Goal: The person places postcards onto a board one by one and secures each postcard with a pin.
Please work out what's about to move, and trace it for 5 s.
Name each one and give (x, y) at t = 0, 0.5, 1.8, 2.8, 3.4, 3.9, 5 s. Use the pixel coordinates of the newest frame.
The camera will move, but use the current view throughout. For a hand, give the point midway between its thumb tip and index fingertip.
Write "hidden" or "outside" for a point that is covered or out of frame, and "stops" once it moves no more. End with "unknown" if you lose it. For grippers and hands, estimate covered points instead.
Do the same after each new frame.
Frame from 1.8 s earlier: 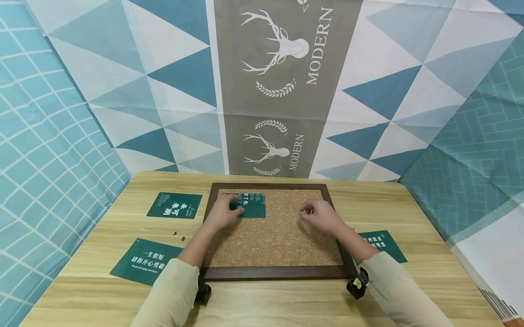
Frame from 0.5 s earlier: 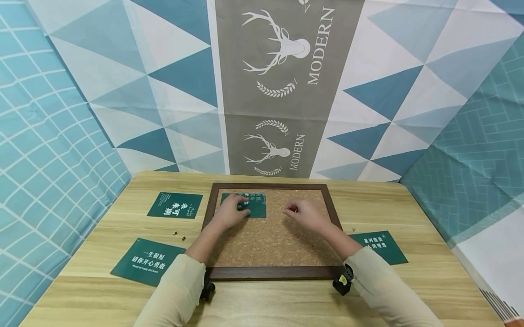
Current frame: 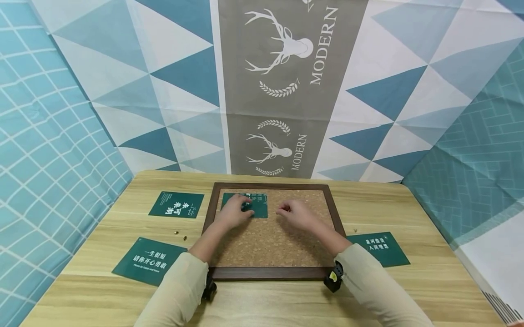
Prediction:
small metal pin: (277, 212) (271, 214) (266, 217) stops
left hand: (248, 207) (251, 209) (255, 215) (255, 216) (255, 216) (255, 216) (254, 212)
right hand: (273, 214) (268, 214) (262, 218) (262, 218) (263, 217) (263, 217) (266, 213)

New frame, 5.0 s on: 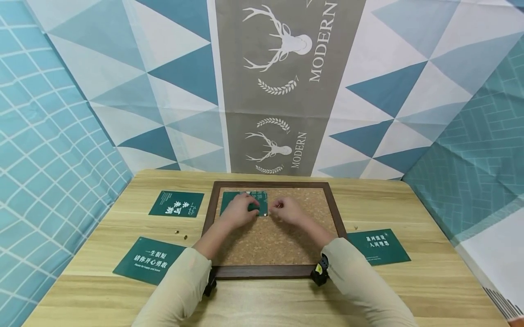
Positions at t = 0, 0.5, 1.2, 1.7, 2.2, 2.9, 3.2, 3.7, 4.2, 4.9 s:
left hand: (254, 210) (248, 206) (234, 200) (222, 201) (209, 204) (200, 211) (198, 214) (200, 215) (201, 219) (203, 220)
right hand: (266, 212) (278, 208) (299, 205) (319, 206) (337, 210) (357, 216) (368, 221) (382, 226) (389, 236) (389, 241)

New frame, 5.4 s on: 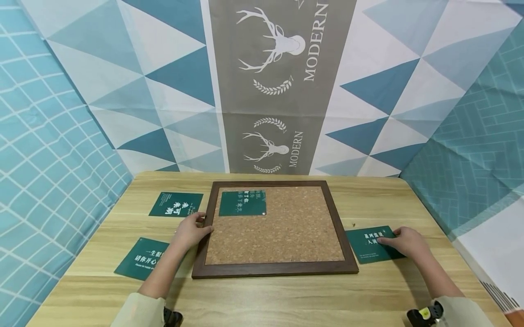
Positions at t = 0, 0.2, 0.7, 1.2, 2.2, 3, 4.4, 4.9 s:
green postcard with two lines of white text: (376, 244) (377, 245) (377, 243) (378, 238) (378, 226) (370, 219) (354, 205) (349, 203)
right hand: (386, 242) (386, 241) (387, 241) (391, 226) (391, 214) (384, 207) (368, 194) (361, 191)

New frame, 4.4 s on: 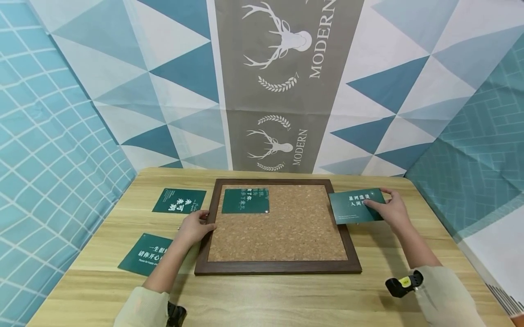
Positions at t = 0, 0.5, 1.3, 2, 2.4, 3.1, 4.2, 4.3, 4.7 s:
green postcard with two lines of white text: (359, 205) (354, 203) (345, 200) (337, 198) (332, 198) (324, 197) (314, 197) (314, 197) (309, 197)
right hand: (373, 194) (366, 191) (359, 188) (352, 187) (346, 187) (338, 186) (327, 186) (326, 186) (322, 187)

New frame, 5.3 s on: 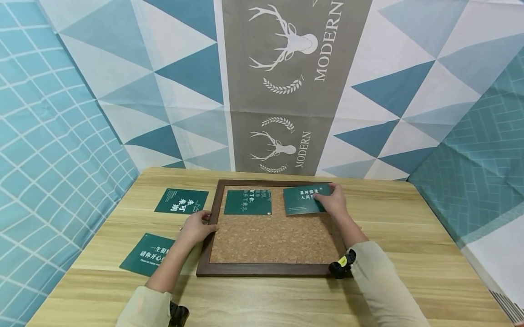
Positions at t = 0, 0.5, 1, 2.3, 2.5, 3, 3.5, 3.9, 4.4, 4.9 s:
right hand: (320, 189) (318, 189) (315, 189) (311, 195) (309, 194) (310, 196) (310, 197) (311, 197) (319, 195) (333, 197)

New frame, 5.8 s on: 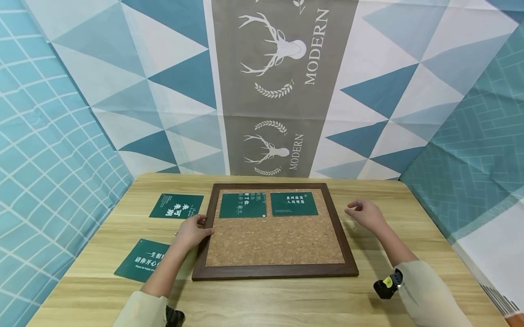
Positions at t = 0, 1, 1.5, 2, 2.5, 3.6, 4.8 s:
small metal pin: (355, 227) (355, 227) (354, 228) (353, 228) (352, 228) (347, 217) (336, 210)
left hand: (203, 225) (203, 225) (203, 224) (204, 224) (203, 224) (205, 216) (231, 203)
right hand: (344, 211) (355, 225) (353, 229) (351, 231) (350, 230) (345, 218) (333, 210)

